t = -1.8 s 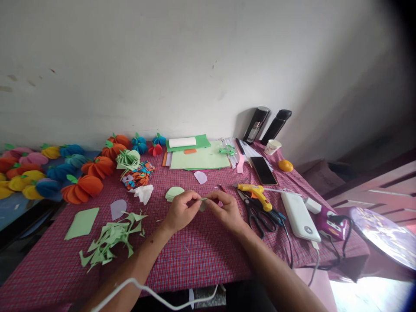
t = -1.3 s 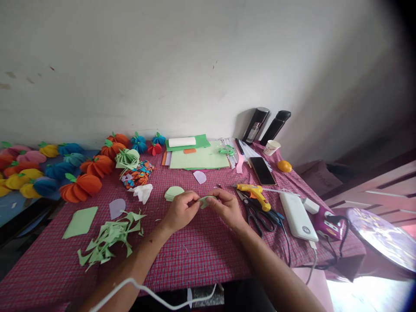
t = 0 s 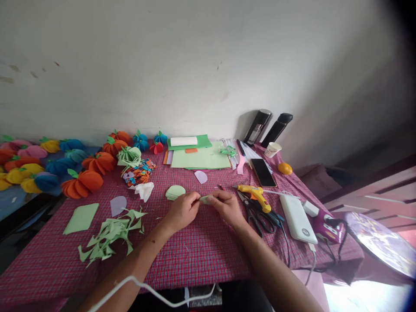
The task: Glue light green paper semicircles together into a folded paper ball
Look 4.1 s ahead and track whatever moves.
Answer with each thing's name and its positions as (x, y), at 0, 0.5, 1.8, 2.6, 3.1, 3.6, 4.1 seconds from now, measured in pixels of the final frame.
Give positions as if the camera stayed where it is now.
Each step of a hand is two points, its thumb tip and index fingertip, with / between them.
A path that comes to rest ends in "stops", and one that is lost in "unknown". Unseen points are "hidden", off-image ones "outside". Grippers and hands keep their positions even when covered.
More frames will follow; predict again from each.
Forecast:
left hand: (200, 201)/(200, 205) (201, 195)/(201, 198) (203, 201)/(206, 198) stops

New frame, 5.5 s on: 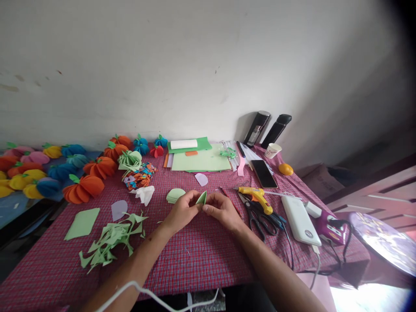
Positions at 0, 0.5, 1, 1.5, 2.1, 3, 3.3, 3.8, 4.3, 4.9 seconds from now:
left hand: (205, 204)/(206, 198) (203, 204)/(205, 198) (197, 197)/(199, 197) (199, 201)/(200, 201) (204, 203)/(203, 201) (201, 201)/(201, 203) (202, 203)/(203, 208) (200, 200)/(201, 204) (196, 200)/(197, 204) (203, 205)/(206, 204)
right hand: (204, 207)/(207, 206) (207, 204)/(208, 208) (211, 201)/(210, 205) (212, 201)/(212, 205) (207, 204)/(208, 208) (209, 203)/(209, 209) (207, 201)/(207, 206) (208, 205)/(210, 211) (210, 200)/(210, 206) (210, 198)/(206, 200)

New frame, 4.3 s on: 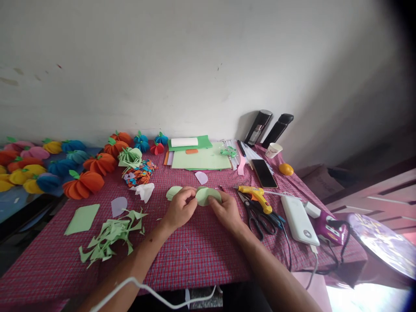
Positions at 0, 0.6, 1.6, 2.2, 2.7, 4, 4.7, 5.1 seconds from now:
folded light green paper ball piece: (207, 196) (207, 198) (203, 200) (204, 203) (198, 202) stops
left hand: (195, 198)/(196, 202) (203, 203)/(206, 202) (199, 199)/(198, 192) (201, 204)/(202, 192) (195, 201)/(197, 189) (194, 201)/(199, 194) (193, 201)/(197, 201) (176, 197)/(180, 188)
right hand: (210, 198)/(209, 204) (210, 197)/(206, 198) (208, 201)/(204, 203) (207, 202)/(207, 204) (207, 201)/(202, 201) (210, 200)/(206, 196) (207, 206)/(204, 210) (198, 212)/(198, 200)

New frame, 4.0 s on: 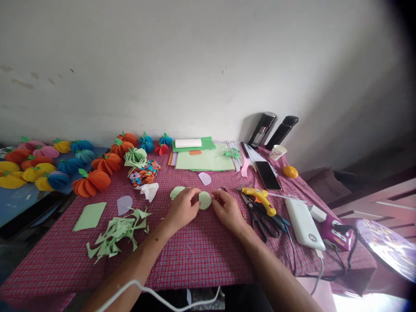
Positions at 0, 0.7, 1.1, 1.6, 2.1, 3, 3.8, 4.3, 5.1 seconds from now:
folded light green paper ball piece: (205, 200) (204, 201) (203, 202) (206, 200) (204, 212) (208, 214) stops
light green paper semicircle: hidden hidden (183, 194) (184, 194) (184, 195) (203, 205) (202, 211) (187, 181) (205, 205)
left hand: (198, 202)/(202, 194) (197, 201)/(201, 201) (180, 197)/(184, 188) (181, 198)/(186, 191) (178, 192)/(184, 192) (201, 202)/(202, 205) (202, 208)/(202, 212) (187, 185)/(188, 188) (204, 205)/(207, 197)
right hand: (214, 201)/(209, 196) (210, 207)/(208, 211) (201, 213)/(201, 200) (210, 209)/(205, 203) (215, 219)/(206, 219) (209, 204)/(209, 211) (208, 217)/(206, 214) (224, 191)/(219, 191) (215, 210)/(211, 196)

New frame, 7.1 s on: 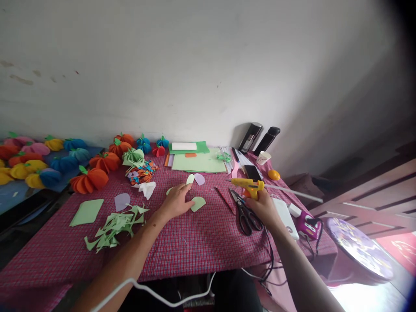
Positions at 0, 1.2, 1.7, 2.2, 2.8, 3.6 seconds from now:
yellow hot glue gun: hidden (209, 194) (209, 194) (213, 195) (218, 198) (210, 196)

